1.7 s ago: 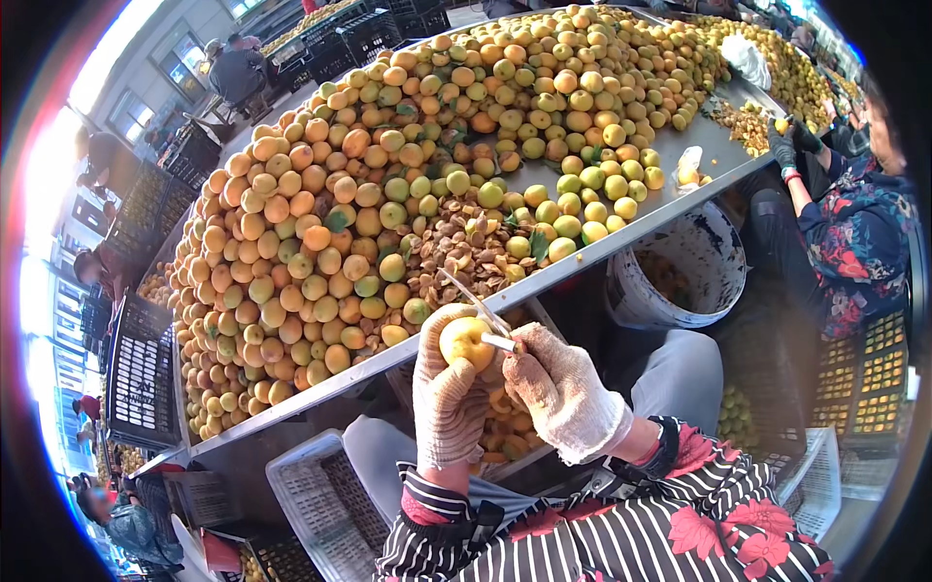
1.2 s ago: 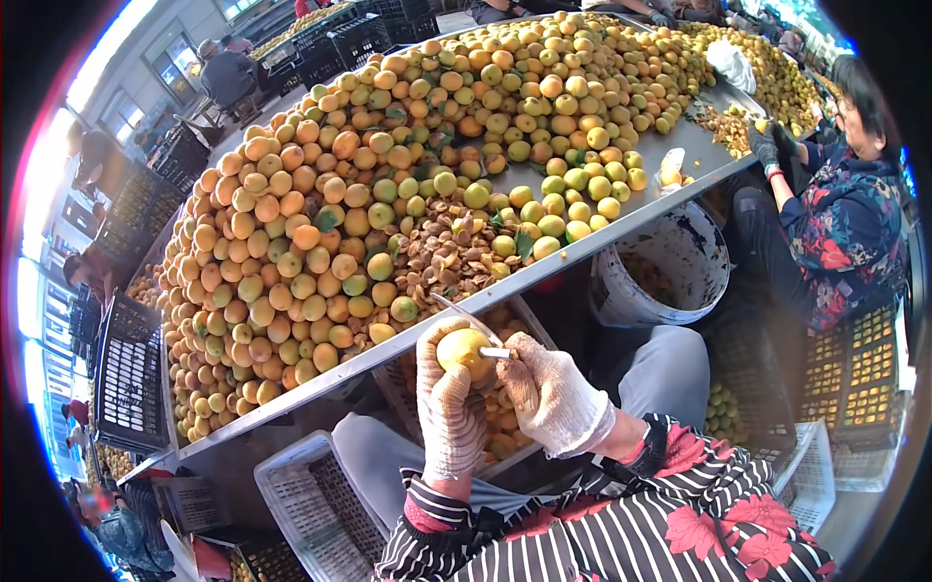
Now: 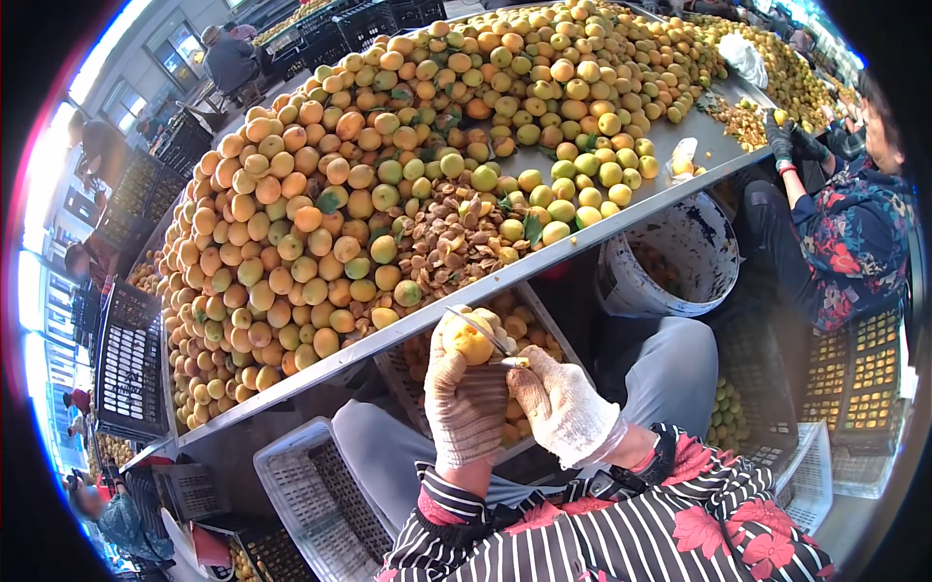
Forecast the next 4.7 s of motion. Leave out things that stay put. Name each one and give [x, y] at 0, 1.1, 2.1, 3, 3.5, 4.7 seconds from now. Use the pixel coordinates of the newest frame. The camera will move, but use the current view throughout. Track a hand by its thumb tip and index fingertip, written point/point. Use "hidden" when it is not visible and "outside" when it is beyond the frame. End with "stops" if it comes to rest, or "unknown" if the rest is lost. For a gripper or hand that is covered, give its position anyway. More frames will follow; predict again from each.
curved knife with red handle: [495, 340] [503, 362] [523, 373] [524, 379] hidden hidden
yellow apricot: [472, 336] [468, 349] [496, 356] [492, 358] [484, 354] hidden
left hand: [450, 351]/[478, 316] [472, 370]/[455, 302] [469, 363]/[486, 312] [524, 371]/[414, 295] [528, 360]/[403, 295] [507, 369]/[512, 339]
right hand: [511, 377]/[515, 375] [512, 387]/[515, 384] [523, 390]/[531, 386] [533, 403]/[533, 389] [516, 401]/[513, 395] [548, 392]/[546, 391]

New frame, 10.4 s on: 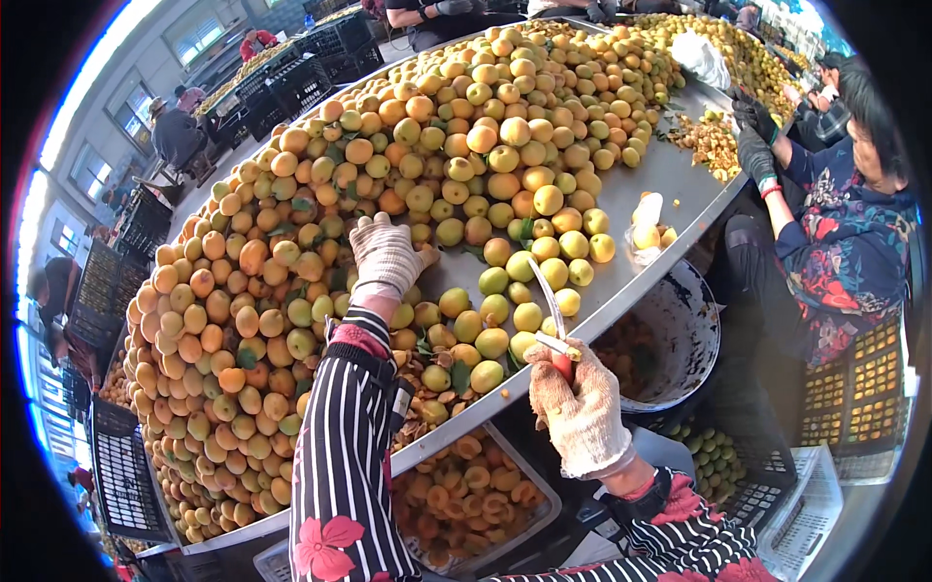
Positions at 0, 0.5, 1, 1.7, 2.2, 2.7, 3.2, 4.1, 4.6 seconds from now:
curved knife with red handle: [558, 323] [595, 300] [696, 292] [647, 303] [600, 299] [524, 353] [493, 498] [445, 538] [446, 533]
orange apricot: hidden hidden hidden hidden [409, 259] [421, 372] [400, 506] [425, 543] [427, 543]
left hand: [431, 253]/[401, 242] [438, 263]/[422, 247] [535, 290]/[520, 249] [405, 250]/[385, 234] [395, 236]/[411, 225] [374, 356]/[412, 338] [377, 515]/[393, 471] [387, 541]/[428, 515] [398, 549]/[427, 520]
right hand: [532, 367]/[531, 356] [565, 341]/[555, 341] [649, 320]/[631, 318] [600, 343]/[590, 338] [581, 351]/[564, 335] [530, 397]/[518, 395] [502, 536]/[488, 527] [458, 565]/[457, 554] [464, 558]/[463, 547]

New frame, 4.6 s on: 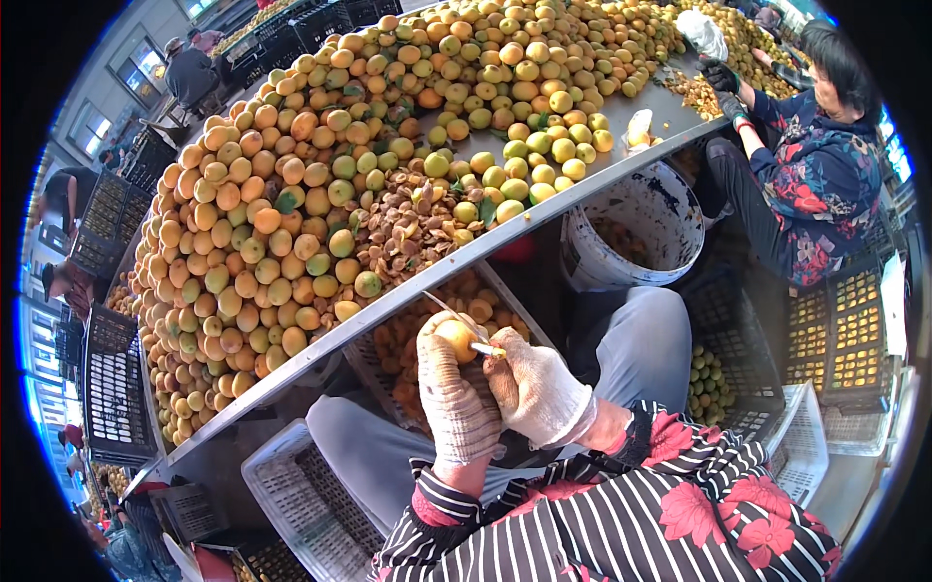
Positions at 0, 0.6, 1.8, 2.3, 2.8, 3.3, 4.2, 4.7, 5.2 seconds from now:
curved knife with red handle: [473, 332] [478, 328] [481, 349] [478, 356] [478, 358] [479, 368] [481, 356] [481, 372] [475, 347]
orange apricot: [456, 339] [440, 342] [451, 336] [449, 340] [453, 345] [453, 341] [449, 338] [436, 348] [443, 343]
left hand: [428, 339]/[456, 318] [403, 345]/[448, 318] [424, 334]/[449, 307] [435, 341]/[429, 303] [429, 345]/[444, 297] [448, 349]/[443, 304] [439, 341]/[426, 290] [477, 351]/[367, 287] [430, 340]/[444, 308]
right hand: [490, 364]/[489, 350] [494, 373]/[483, 366] [491, 371]/[497, 355] [491, 377]/[496, 365] [489, 380]/[494, 371] [488, 384]/[495, 374] [493, 382]/[496, 369] [493, 392]/[497, 381] [490, 380]/[491, 371]

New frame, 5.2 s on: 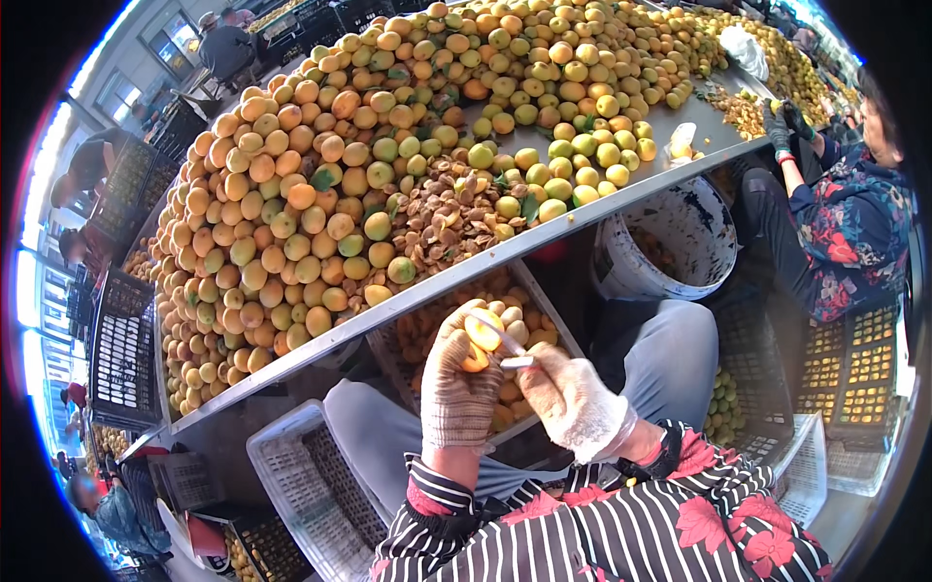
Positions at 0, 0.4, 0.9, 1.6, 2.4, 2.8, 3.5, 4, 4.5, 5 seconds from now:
curved knife with red handle: [511, 345] [497, 289] [496, 298] [465, 328] [460, 158] [473, 161] [773, 206] [767, 223] [770, 215] [739, 202]
orange apricot: [479, 338] [481, 348] [485, 349] [476, 353] [490, 379] [502, 367] [634, 269] [668, 244] [606, 281] hidden
left hand: [468, 334]/[483, 302] [459, 358]/[481, 306] [484, 355]/[482, 319] [471, 344]/[487, 344] [489, 359]/[497, 366] [510, 359]/[513, 359] [641, 256]/[639, 260] [675, 242]/[671, 238] [613, 282]/[608, 278] [511, 266]/[519, 252]
right hand: [523, 380]/[524, 371] [491, 332]/[506, 301] [493, 343]/[487, 338] [483, 387]/[492, 349] [465, 187]/[468, 179] [480, 195]/[486, 183] [753, 218]/[715, 211] [740, 230]/[705, 227] [745, 222]/[710, 224] [716, 214]/[688, 214]

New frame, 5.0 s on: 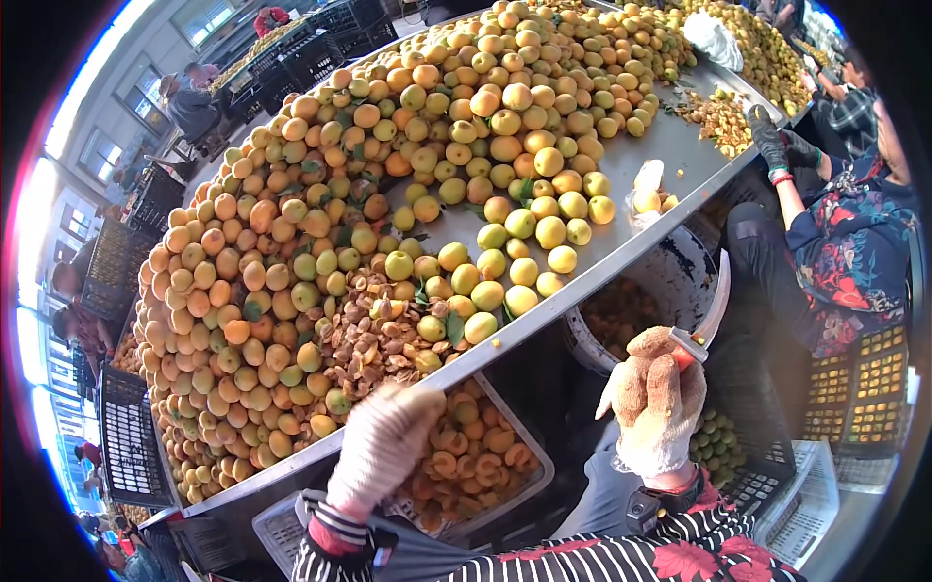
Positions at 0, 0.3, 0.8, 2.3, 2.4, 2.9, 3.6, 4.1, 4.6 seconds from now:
curved knife with red handle: [709, 323] [692, 318] [678, 338] [553, 460] [556, 466] hidden hidden hidden hidden
yellow-green apricot: [403, 218] [403, 218] [427, 211] [533, 534] [531, 532] hidden hidden hidden hidden
left hand: [430, 410]/[437, 396] [411, 256]/[412, 244] [426, 216]/[416, 197] [537, 535]/[526, 495] [530, 547]/[524, 501] [507, 556]/[513, 517] [496, 546]/[503, 508] [500, 550]/[507, 521] [492, 550]/[501, 522]
right hand: [670, 356]/[636, 341] [653, 354]/[625, 341] [633, 360]/[619, 351] [532, 510]/[545, 492] [527, 516]/[548, 506] [516, 549]/[528, 536] [508, 541]/[514, 526] [509, 537]/[510, 528] [496, 553]/[501, 538]

